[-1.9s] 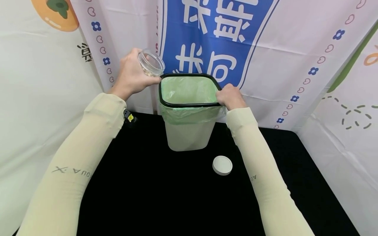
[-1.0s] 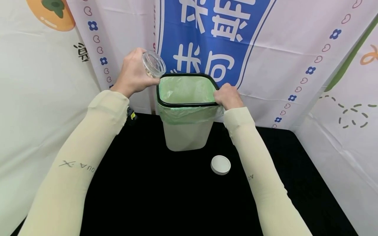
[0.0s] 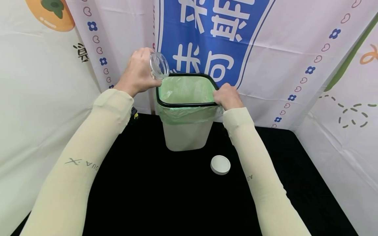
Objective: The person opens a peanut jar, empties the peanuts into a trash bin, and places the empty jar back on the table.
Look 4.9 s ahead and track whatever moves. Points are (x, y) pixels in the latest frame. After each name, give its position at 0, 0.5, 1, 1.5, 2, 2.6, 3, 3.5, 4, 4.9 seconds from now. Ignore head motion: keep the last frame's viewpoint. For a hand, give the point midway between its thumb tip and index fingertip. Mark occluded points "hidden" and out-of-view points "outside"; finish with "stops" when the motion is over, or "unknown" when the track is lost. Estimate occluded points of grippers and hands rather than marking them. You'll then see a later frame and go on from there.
clear plastic jar: (156, 66) (158, 67) (160, 68) (162, 68) (163, 68) (166, 69) (167, 70) (168, 70) stops
left hand: (153, 68) (154, 69) (155, 71) (156, 71) (157, 71) (159, 72) (160, 71) (160, 70) (161, 70) (161, 67)

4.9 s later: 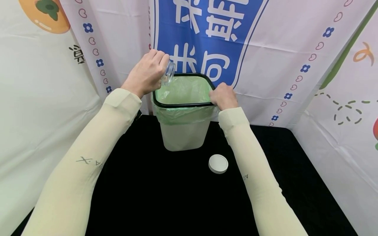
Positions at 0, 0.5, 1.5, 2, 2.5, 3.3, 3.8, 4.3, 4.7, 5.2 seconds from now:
clear plastic jar: (166, 71) (166, 72) (168, 73) (169, 74) (169, 74) (170, 75) (172, 75) (173, 76) stops
left hand: (157, 67) (158, 66) (160, 64) (163, 64) (163, 62) (163, 61) (164, 64) (164, 64) (167, 65) (170, 65)

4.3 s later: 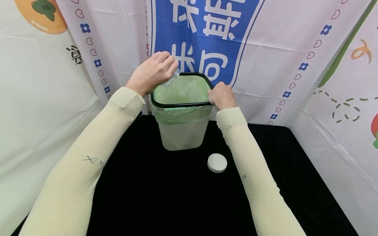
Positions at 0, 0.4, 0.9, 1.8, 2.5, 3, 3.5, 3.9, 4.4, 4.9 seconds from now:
left hand: (162, 64) (164, 64) (167, 65) (170, 65) (166, 66) (163, 67) (163, 69) (161, 70) (158, 72) (158, 77)

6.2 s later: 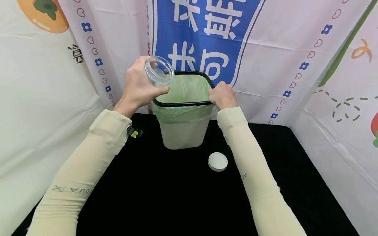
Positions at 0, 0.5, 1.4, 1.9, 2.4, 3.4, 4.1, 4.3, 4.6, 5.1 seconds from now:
clear plastic jar: (158, 73) (158, 74) (162, 80) (163, 88) (163, 98) (168, 117) (174, 129) (176, 132) (177, 135) (178, 139)
left hand: (156, 74) (158, 75) (165, 82) (167, 90) (167, 98) (172, 117) (177, 130) (179, 133) (181, 136) (181, 139)

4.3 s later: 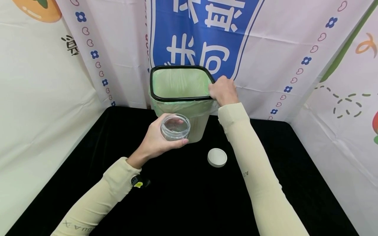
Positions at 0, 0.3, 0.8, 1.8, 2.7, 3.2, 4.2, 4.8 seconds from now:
clear plastic jar: (175, 128) (177, 132) (178, 135) (181, 144) (184, 149) (185, 151) (185, 154) (184, 154)
left hand: (178, 129) (180, 132) (181, 135) (183, 144) (184, 148) (184, 150) stops

